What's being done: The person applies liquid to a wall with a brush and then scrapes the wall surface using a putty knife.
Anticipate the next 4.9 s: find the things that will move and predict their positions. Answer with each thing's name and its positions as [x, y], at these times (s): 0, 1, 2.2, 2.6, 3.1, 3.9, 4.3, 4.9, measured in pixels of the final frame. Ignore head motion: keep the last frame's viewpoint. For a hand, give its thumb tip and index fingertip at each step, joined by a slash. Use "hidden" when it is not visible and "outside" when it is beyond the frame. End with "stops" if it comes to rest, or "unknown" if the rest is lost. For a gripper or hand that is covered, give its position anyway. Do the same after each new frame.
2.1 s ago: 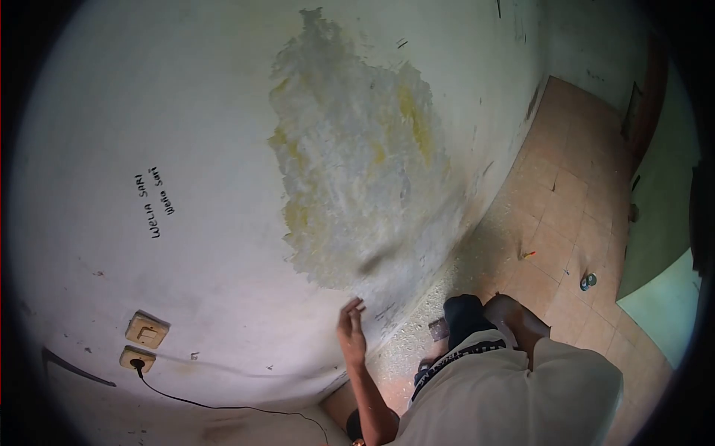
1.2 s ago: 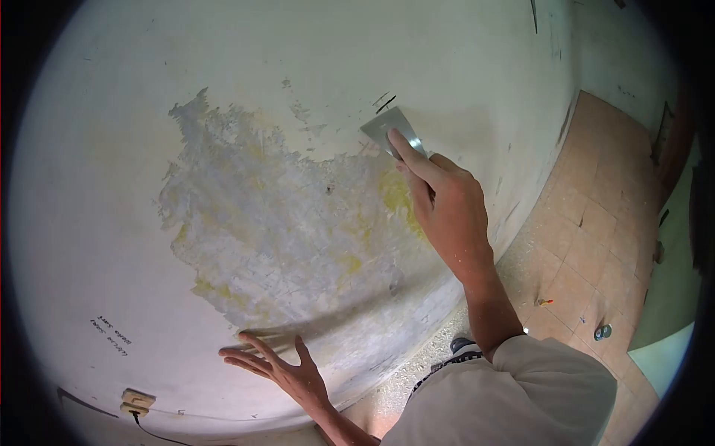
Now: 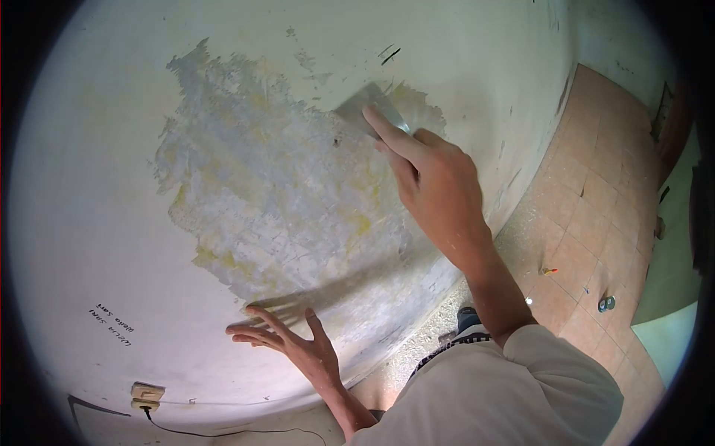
metal putty knife: [380, 122] [333, 154] [323, 164] [316, 145] [319, 120] [334, 107] [300, 52] [273, 49]
left hand: [304, 309]/[250, 305] [305, 341]/[270, 318] [309, 339]/[272, 317] [312, 337]/[274, 317] [319, 336]/[277, 315] [324, 336]/[282, 315] [325, 339]/[286, 317] [335, 347]/[320, 327]
right hand: [395, 154]/[375, 114] [346, 188]/[328, 146] [333, 176]/[310, 132] [326, 181]/[304, 138] [327, 153]/[304, 109] [334, 112]/[320, 87] [309, 90]/[296, 59] [277, 79]/[257, 46]

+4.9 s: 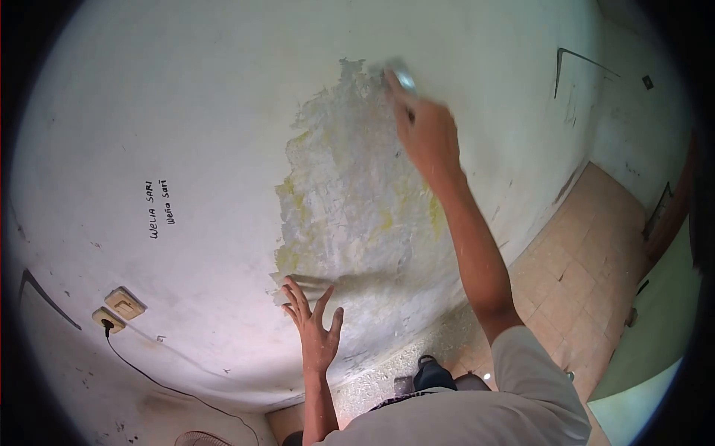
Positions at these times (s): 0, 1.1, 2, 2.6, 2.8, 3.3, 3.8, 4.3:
metal putty knife: [401, 87] [467, 180] [450, 158] [436, 250] [416, 322] [451, 237] [459, 209] [457, 202]
left hand: [338, 311]/[332, 290] [335, 330]/[333, 317] [373, 330]/[377, 319] [366, 337]/[368, 327] [397, 348]/[395, 334] [447, 279]/[447, 272] [439, 255]/[438, 251] [445, 251]/[443, 248]
right hand: [397, 103]/[392, 80] [460, 192]/[468, 166] [444, 172]/[445, 152] [431, 263]/[440, 249] [415, 321]/[413, 316] [453, 240]/[451, 245] [460, 207]/[460, 220] [458, 199]/[459, 214]

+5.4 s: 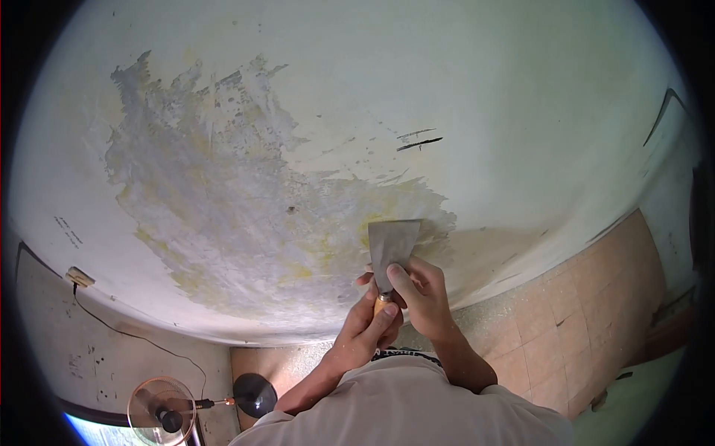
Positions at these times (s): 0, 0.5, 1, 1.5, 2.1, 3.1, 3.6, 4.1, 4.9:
metal putty knife: [390, 256] [418, 204] [419, 211] [396, 244] [280, 321] [204, 309] [202, 310] [268, 342] [208, 305]
left hand: [394, 307]/[403, 293] [404, 267]/[412, 275] [415, 283]/[418, 263] [400, 293]/[402, 264] [287, 335]/[305, 338] [203, 323]/[219, 344] [212, 329]/[224, 328] [264, 349]/[271, 355] [209, 322]/[219, 331]
right hand: [391, 268]/[375, 268] [430, 197]/[384, 229] [429, 198]/[401, 251] [404, 219]/[377, 254] [275, 326]/[275, 335] [198, 306]/[204, 321] [191, 308]/[201, 315] [290, 353]/[295, 343] [200, 305]/[199, 312]

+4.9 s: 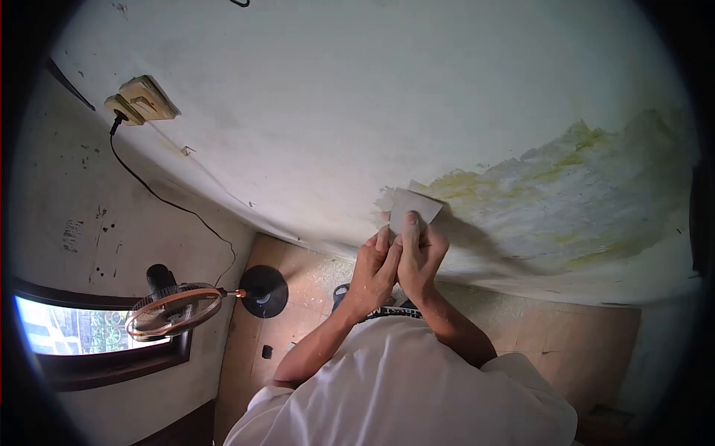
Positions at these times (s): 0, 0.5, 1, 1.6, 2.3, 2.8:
metal putty knife: [408, 219] [407, 230] [390, 238] [386, 231] [437, 209] [470, 193]
left hand: [397, 241]/[396, 254] [400, 248]/[399, 262] [385, 258]/[391, 264] [380, 246]/[381, 259] [418, 247]/[427, 250] [443, 237]/[448, 240]
right hand: [408, 218]/[386, 223] [411, 217]/[389, 228] [387, 232]/[375, 246] [381, 224]/[372, 242] [447, 196]/[418, 218] [484, 176]/[447, 204]

